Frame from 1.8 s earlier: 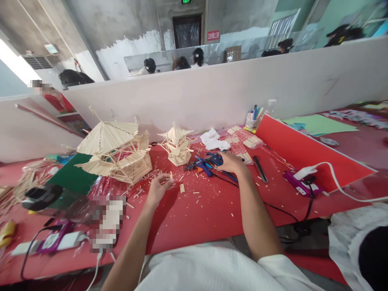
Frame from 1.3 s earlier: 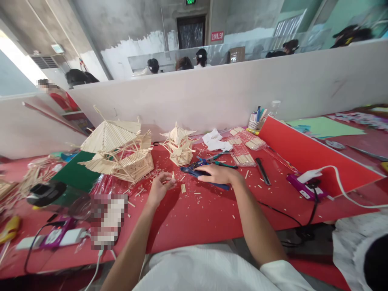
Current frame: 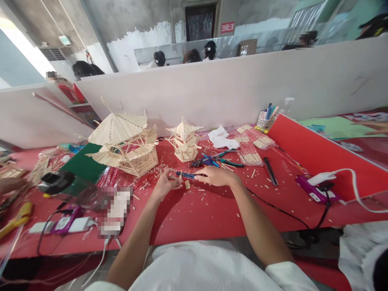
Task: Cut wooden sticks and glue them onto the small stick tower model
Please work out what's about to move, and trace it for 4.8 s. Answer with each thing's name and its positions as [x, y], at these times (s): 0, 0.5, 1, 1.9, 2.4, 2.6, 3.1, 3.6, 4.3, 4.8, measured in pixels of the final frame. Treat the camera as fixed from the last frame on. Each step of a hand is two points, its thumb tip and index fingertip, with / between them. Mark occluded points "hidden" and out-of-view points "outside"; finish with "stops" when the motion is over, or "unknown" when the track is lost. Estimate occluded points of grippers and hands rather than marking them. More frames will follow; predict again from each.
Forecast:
blue-handled cutting pliers: [194, 176] [193, 177] [192, 177] [193, 170] [187, 176] [186, 176] [182, 175] [182, 174] [183, 173] [196, 164]
right hand: [195, 178]/[192, 179] [194, 179]/[192, 181] [191, 179]/[195, 185] [192, 172]/[189, 171] [189, 176]/[183, 175] [187, 176]/[185, 178] [183, 174]/[191, 174] [182, 173]/[191, 176] [183, 171]/[193, 175] [192, 167]/[201, 167]

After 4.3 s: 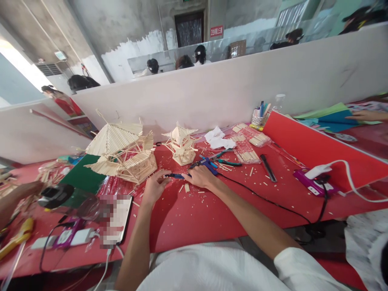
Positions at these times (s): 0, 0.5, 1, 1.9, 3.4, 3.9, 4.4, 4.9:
blue-handled cutting pliers: [181, 177] [193, 167] [217, 155] [223, 159] stops
left hand: [171, 178]/[171, 173] [159, 177]/[162, 174] [172, 181]/[172, 178] [184, 192]/[188, 183] [183, 193]/[184, 176] stops
right hand: [182, 175]/[192, 177] [190, 170]/[199, 169] [213, 159]/[221, 152] [195, 179]/[193, 178] [186, 192]/[185, 187] [190, 180]/[187, 179] [186, 192]/[188, 186] [185, 191]/[184, 186]

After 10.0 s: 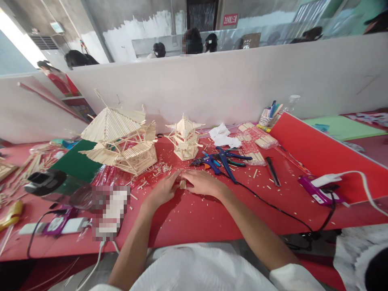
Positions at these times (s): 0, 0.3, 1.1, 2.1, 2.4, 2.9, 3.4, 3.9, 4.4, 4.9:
blue-handled cutting pliers: [228, 158] [228, 158] [228, 158] [228, 158] [228, 158] [228, 158] [228, 158] [225, 157] [205, 164] [190, 171]
left hand: [176, 187]/[183, 170] [176, 186]/[183, 170] [181, 188]/[184, 171] [180, 189]/[184, 172] [179, 188]/[183, 171] [184, 187]/[187, 173] [178, 178]/[179, 164] [178, 175]/[176, 169] [178, 171]/[177, 174] [175, 169]/[176, 173]
right hand: [187, 187]/[181, 181] [187, 188]/[181, 180] [186, 187]/[181, 180] [187, 187]/[182, 181] [187, 187]/[182, 182] [189, 182]/[186, 179] [212, 156]/[218, 148] [224, 162]/[229, 154] [207, 167]/[199, 162] [190, 172]/[184, 170]

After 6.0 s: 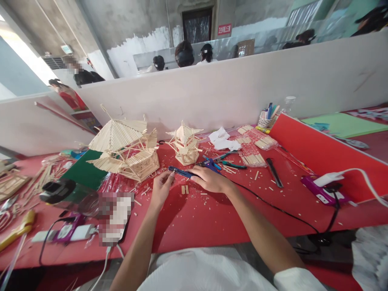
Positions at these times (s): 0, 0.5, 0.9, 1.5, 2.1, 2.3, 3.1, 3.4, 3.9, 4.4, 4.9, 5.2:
blue-handled cutting pliers: [188, 175] [186, 176] [184, 177] [186, 175] [223, 159] [227, 158] [228, 161] stops
left hand: [175, 173]/[176, 178] [175, 174]/[174, 179] [173, 175]/[172, 181] [170, 177]/[172, 175] [181, 183]/[181, 186] [183, 183]/[183, 186] [186, 192]/[190, 184] [185, 192]/[188, 187] [181, 190]/[183, 183] [182, 192]/[186, 185] [187, 191]/[189, 184] [184, 191]/[187, 181]
right hand: [191, 177]/[184, 173] [187, 178]/[189, 179] [185, 178]/[189, 182] [187, 176]/[193, 179] [221, 163]/[229, 161] [224, 163]/[233, 159] [213, 162]/[214, 157] [189, 192]/[188, 186] [185, 191]/[184, 190] [192, 183]/[188, 183] [191, 188]/[191, 187] [191, 188]/[190, 187]

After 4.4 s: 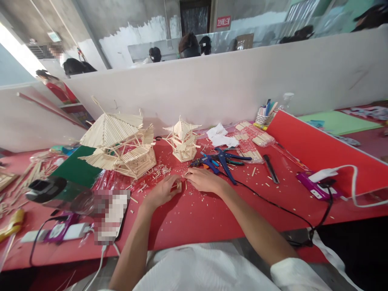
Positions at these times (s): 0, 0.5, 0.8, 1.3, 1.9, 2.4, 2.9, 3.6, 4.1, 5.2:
right hand: [189, 180]/[186, 180] [188, 185]/[188, 184] [188, 185]/[188, 183] [188, 184]/[188, 182] [185, 188]/[186, 184] [185, 188]/[185, 183] [186, 188]/[186, 184] [187, 187]/[186, 184] [187, 188]/[186, 184] [188, 182]/[187, 181]

